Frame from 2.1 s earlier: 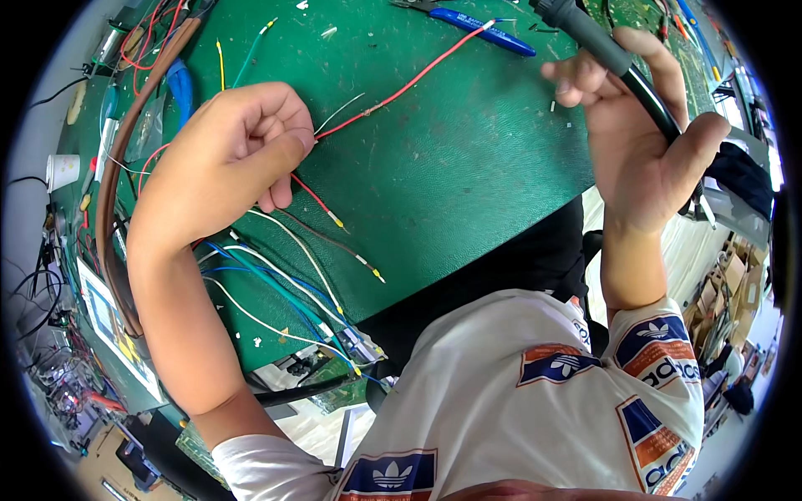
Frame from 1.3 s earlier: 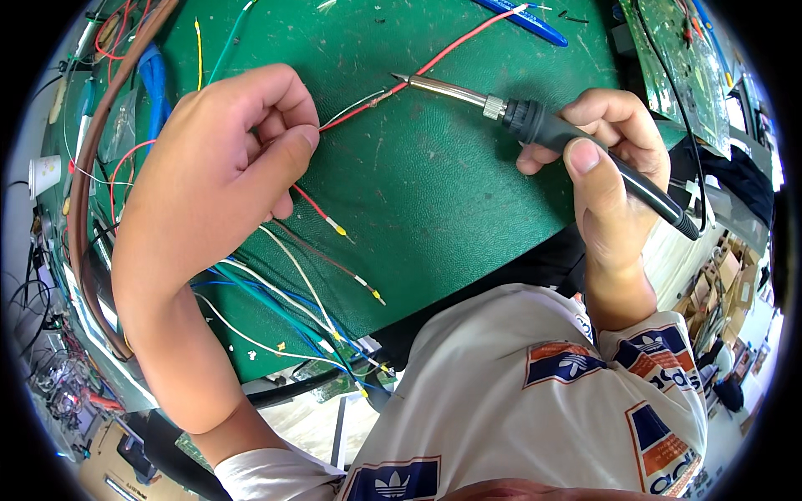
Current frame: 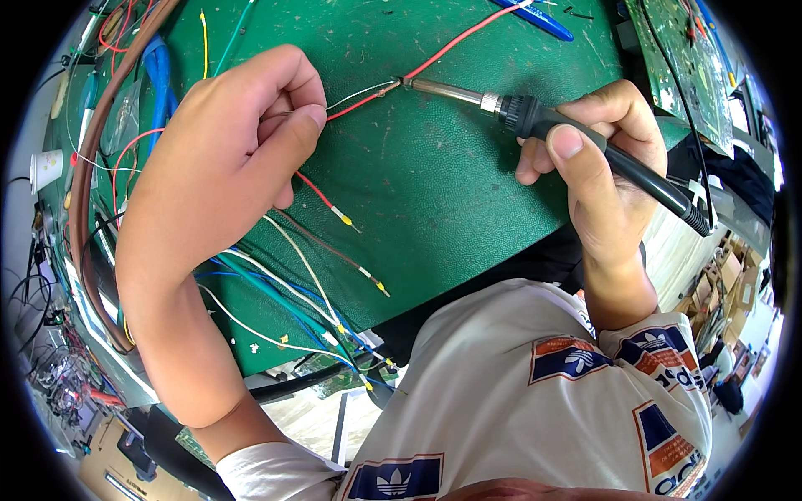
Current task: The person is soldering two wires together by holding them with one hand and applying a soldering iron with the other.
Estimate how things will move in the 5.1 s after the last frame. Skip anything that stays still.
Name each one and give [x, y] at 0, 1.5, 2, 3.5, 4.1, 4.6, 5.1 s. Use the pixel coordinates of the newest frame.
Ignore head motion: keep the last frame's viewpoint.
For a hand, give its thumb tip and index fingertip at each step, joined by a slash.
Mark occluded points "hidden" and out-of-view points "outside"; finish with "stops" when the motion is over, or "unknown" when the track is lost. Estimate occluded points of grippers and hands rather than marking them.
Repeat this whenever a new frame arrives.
black soldering iron: [549, 124] [548, 128] [537, 132] stops
thin silver solder wire: [330, 108] [324, 111] [315, 116] [320, 115] [328, 114] [332, 112] [324, 107]
left hand: [313, 114]/[304, 122] [308, 116]/[299, 125] [292, 126]/[288, 132] [302, 127]/[296, 133] [312, 122]/[302, 131] [320, 118]/[306, 130] [305, 112]/[295, 121]
right hand: [558, 130]/[561, 116] [557, 147]/[564, 120] [541, 150]/[554, 120] [536, 156]/[552, 121] [535, 155]/[553, 120] [536, 154]/[552, 123] [529, 153]/[549, 122]

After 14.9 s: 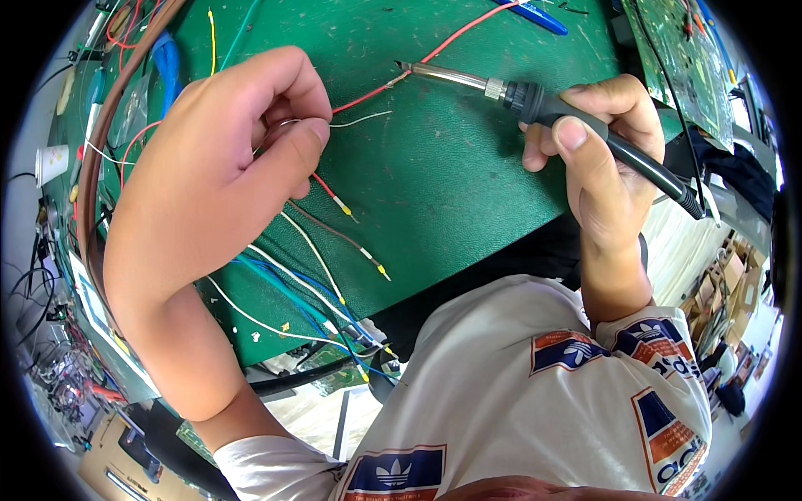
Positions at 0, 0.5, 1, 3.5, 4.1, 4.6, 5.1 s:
black soldering iron: [551, 110] [556, 107] [547, 103] [514, 111] stops
thin silver solder wire: [332, 125] [335, 118] [318, 84] [334, 90] [309, 74] [333, 57] [333, 52]
left hand: [309, 130]/[305, 134] [316, 115]/[307, 113] [307, 93]/[299, 99] [321, 90]/[305, 91] [301, 72]/[306, 74] [313, 99]/[308, 85] [323, 96]/[320, 82]
right hand: [561, 125]/[562, 92] [567, 123]/[568, 92] [555, 122]/[559, 91] [513, 130]/[530, 98] [510, 133]/[528, 98] [503, 136]/[523, 101] [505, 138]/[526, 103]

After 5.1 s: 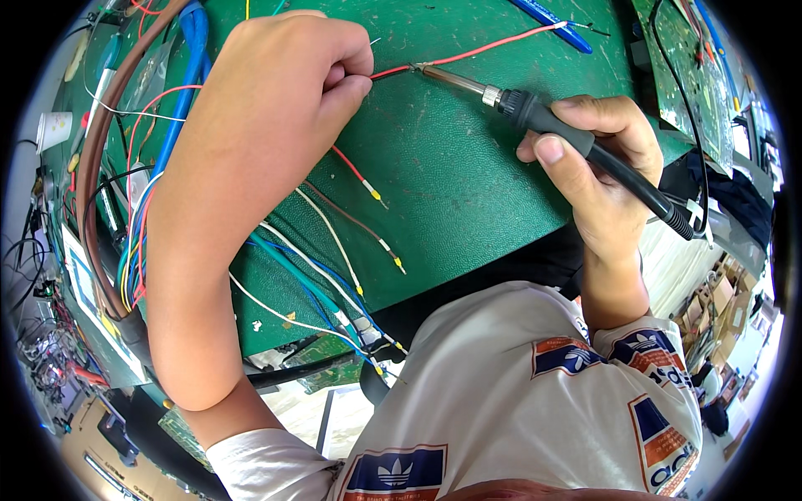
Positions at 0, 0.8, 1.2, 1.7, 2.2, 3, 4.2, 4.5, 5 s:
black soldering iron: [544, 120] [544, 120] [544, 121] [543, 120] [545, 120] [545, 119] [560, 116] [557, 115] [552, 115]
thin silver solder wire: [373, 41] [372, 42] [373, 41] [372, 41] [371, 42] [369, 44] [350, 59] [356, 61] [381, 70]
right hand: [529, 144]/[552, 113] [531, 145]/[555, 114] [531, 146]/[553, 113] [530, 146]/[554, 115] [531, 145]/[554, 114] [535, 145]/[558, 114] [551, 139]/[571, 109] [548, 138]/[569, 108] [543, 138]/[565, 107]

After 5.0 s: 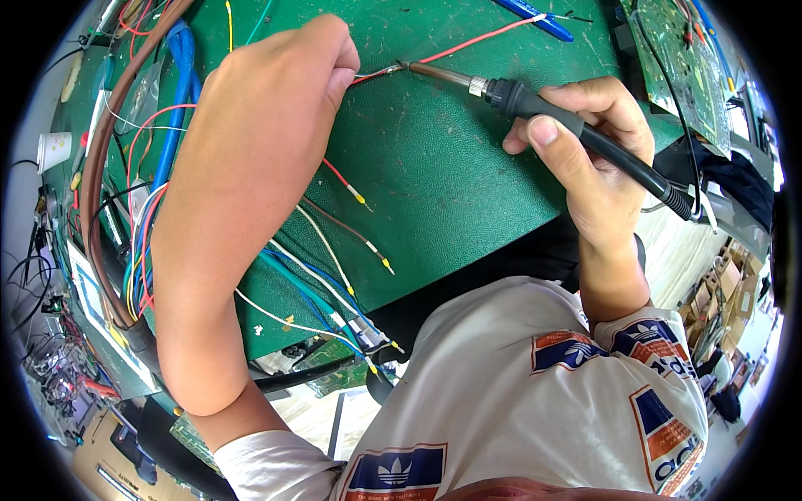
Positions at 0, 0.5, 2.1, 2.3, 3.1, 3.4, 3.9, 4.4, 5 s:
thin silver solder wire: [358, 76] [360, 78] [351, 71] [350, 71] [321, 64] [322, 70] [331, 60] [359, 72] [360, 73]
left hand: [352, 68]/[339, 66] [349, 69]/[333, 67] [336, 63]/[325, 63] [340, 66]/[328, 68] [314, 61]/[320, 56] [305, 70]/[310, 60] [319, 61]/[304, 75] [342, 70]/[318, 71] [342, 70]/[321, 69]

